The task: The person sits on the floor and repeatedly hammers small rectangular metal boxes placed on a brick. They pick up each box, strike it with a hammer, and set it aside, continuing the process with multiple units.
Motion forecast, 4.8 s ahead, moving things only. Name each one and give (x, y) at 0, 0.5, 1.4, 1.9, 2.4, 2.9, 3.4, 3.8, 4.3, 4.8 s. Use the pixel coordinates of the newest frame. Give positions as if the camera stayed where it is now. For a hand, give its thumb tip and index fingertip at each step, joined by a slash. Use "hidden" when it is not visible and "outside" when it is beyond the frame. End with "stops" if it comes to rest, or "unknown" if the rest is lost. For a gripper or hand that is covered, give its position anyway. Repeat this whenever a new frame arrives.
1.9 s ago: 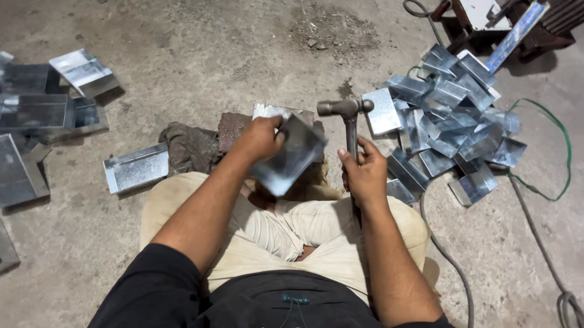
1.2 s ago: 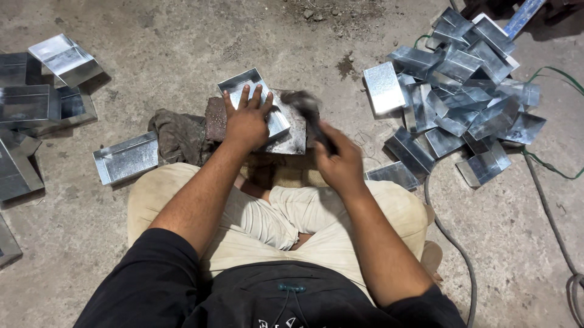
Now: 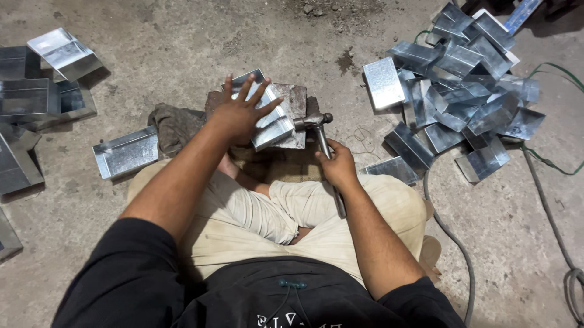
ball-peen hammer: (322, 139) (325, 136) (324, 102) (311, 124) (336, 113) (311, 134) (337, 139) (407, 39) (310, 18) (322, 16)
rectangular sheet-metal box: (259, 109) (258, 119) (232, 128) (243, 128) (248, 117) (247, 116) (255, 127) (289, 112) stops
left hand: (250, 133)/(283, 99) (250, 152)/(265, 94) (237, 117)/(231, 128) (243, 132)/(229, 90) (267, 146)/(259, 91) (267, 145)/(258, 90) (249, 108)/(245, 100) (267, 115)/(261, 91) stops
right hand: (317, 154)/(324, 141) (321, 151)/(328, 137) (322, 130)/(328, 108) (313, 143)/(317, 123) (335, 140)/(344, 120) (316, 155)/(319, 137) (335, 160)/(343, 139) (387, 91)/(410, 63) (322, 69)/(322, 31) (326, 68)/(332, 36)

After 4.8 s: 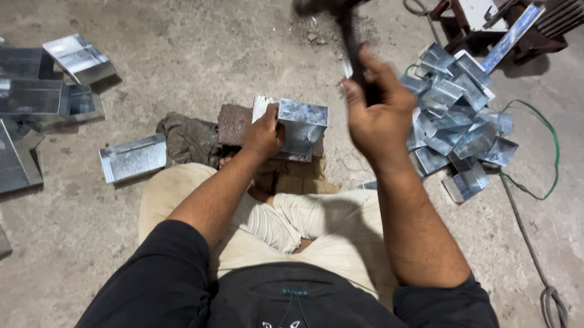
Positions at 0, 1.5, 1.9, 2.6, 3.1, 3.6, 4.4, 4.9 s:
ball-peen hammer: (349, 46) (341, 101) (341, 140) (336, 137) (368, 139) (405, 126) (338, 132) (377, 129)
rectangular sheet-metal box: (300, 128) (295, 131) (265, 141) (265, 138) (268, 134) (282, 115) (287, 111) (269, 139)
left hand: (281, 127)/(277, 109) (279, 124)/(272, 104) (280, 133)/(281, 129) (270, 135)/(281, 112) (269, 167)/(281, 114) (288, 146)/(268, 92) (290, 146)/(271, 90) (277, 143)/(264, 103)
right hand: (349, 88)/(356, 62) (339, 129)/(350, 104) (337, 159)/(346, 143) (335, 157)/(344, 139) (356, 152)/(371, 138) (394, 136)/(411, 117) (342, 145)/(347, 128) (370, 143)/(384, 126)

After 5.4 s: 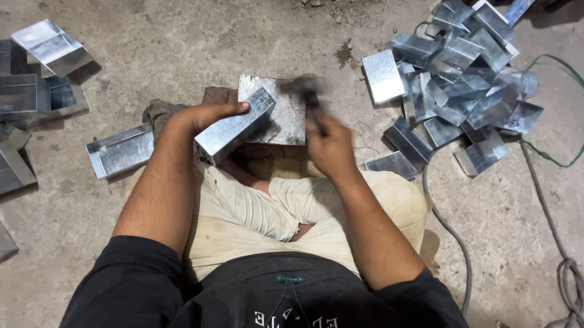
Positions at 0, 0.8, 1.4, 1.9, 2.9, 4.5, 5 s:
ball-peen hammer: (312, 106) (320, 128) (325, 129) (321, 131) (325, 125) (297, 127) (292, 119)
rectangular sheet-metal box: (235, 126) (237, 115) (257, 114) (258, 114) (245, 116) (232, 117) (461, 76)
left hand: (245, 111)/(236, 113) (268, 107)/(240, 82) (249, 120)/(216, 85) (238, 124)/(235, 110) (273, 111)/(254, 87) (251, 152)/(251, 93) (525, 83)/(567, 9)
right hand: (301, 126)/(305, 113) (317, 141)/(321, 129) (321, 140)/(326, 129) (317, 144)/(323, 132) (324, 142)/(332, 124) (298, 139)/(303, 125) (294, 155)/(307, 130)

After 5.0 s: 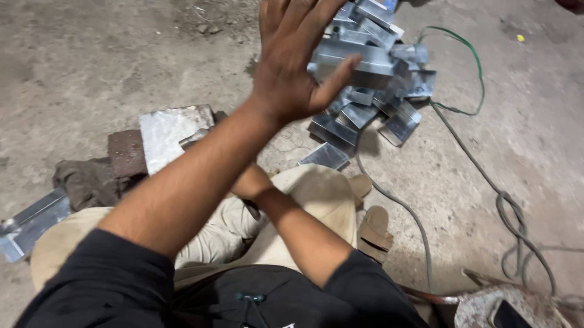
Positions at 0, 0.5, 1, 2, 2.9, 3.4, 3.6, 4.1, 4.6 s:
ball-peen hammer: (203, 142) (226, 154) (167, 173) (167, 173) (167, 173) (210, 164) (221, 161) (196, 142) (196, 154)
rectangular sheet-metal box: (356, 64) (350, 76) stops
rectangular sheet-metal box: (33, 224) (33, 224) (41, 226) (59, 146) (121, 161) (128, 161) (134, 154) (141, 149) (139, 150)
left hand: (345, 63)/outside (39, 178)/(23, 170) (77, 248)/(62, 240) (79, 152)/(75, 152) (140, 181)/(138, 175) (150, 180)/(146, 177) (150, 181)/(151, 175) (160, 177)/(139, 123) (157, 179)/(137, 125)
right hand: (214, 177)/(220, 148) (231, 184)/(235, 150) (210, 159)/(203, 126) (277, 172)/(278, 151) (254, 137)/(259, 124) (212, 176)/(219, 162) (224, 171)/(227, 153) (211, 161)/(206, 144) (212, 168)/(204, 147)

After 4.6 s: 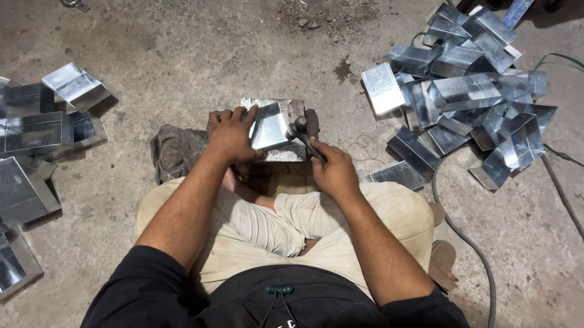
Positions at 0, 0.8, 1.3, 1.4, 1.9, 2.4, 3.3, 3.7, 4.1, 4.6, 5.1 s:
ball-peen hammer: (309, 143) (306, 141) (315, 147) (315, 149) (346, 128) (264, 74) (311, 125) (323, 132) (310, 141) (316, 141) (369, 105)
rectangular sheet-metal box: (253, 128) (253, 128) (259, 137) (259, 144) (272, 126) (275, 124) (249, 122) (241, 125) (247, 127) (252, 139) (252, 134)
left hand: (259, 157)/(254, 105) (259, 156)/(253, 105) (265, 161)/(253, 115) (266, 137)/(248, 105) (253, 125)/(245, 98) (258, 135)/(248, 101) (253, 120)/(260, 113) (260, 124)/(246, 101) (265, 125)/(240, 104) (235, 129)/(244, 107) (256, 128)/(264, 119)
right hand: (314, 158)/(312, 137) (314, 155)/(310, 136) (320, 161)/(320, 143) (320, 162)/(320, 141) (344, 144)/(352, 116) (280, 99)/(272, 76) (312, 138)/(315, 117) (323, 147)/(330, 126) (314, 156)/(319, 137) (318, 155)/(324, 137) (363, 128)/(372, 128)

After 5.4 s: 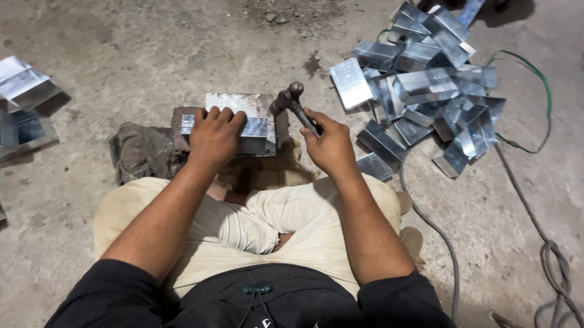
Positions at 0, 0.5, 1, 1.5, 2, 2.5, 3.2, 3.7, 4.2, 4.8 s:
ball-peen hammer: (300, 114) (308, 125) (288, 129) (286, 132) (306, 125) (281, 130) (288, 155) (285, 154) (293, 148) (279, 131)
rectangular sheet-metal box: (225, 133) (224, 120) (227, 123) (224, 128) (229, 143) (220, 144) (230, 104) (229, 106) (218, 132) (222, 137)
left hand: (232, 127)/(239, 120) (248, 133)/(226, 95) (238, 151)/(229, 100) (237, 153)/(225, 103) (235, 145)/(214, 105) (228, 137)/(223, 128) (237, 140)/(194, 76) (241, 140)/(202, 88) (231, 157)/(219, 104) (232, 165)/(231, 110)
right hand: (303, 129)/(306, 109) (306, 139)/(313, 119) (291, 147)/(293, 130) (289, 150)/(291, 133) (305, 140)/(312, 118) (285, 144)/(285, 124) (286, 162)/(290, 148) (281, 161)/(284, 148) (289, 158)/(295, 142) (281, 143)/(279, 125)

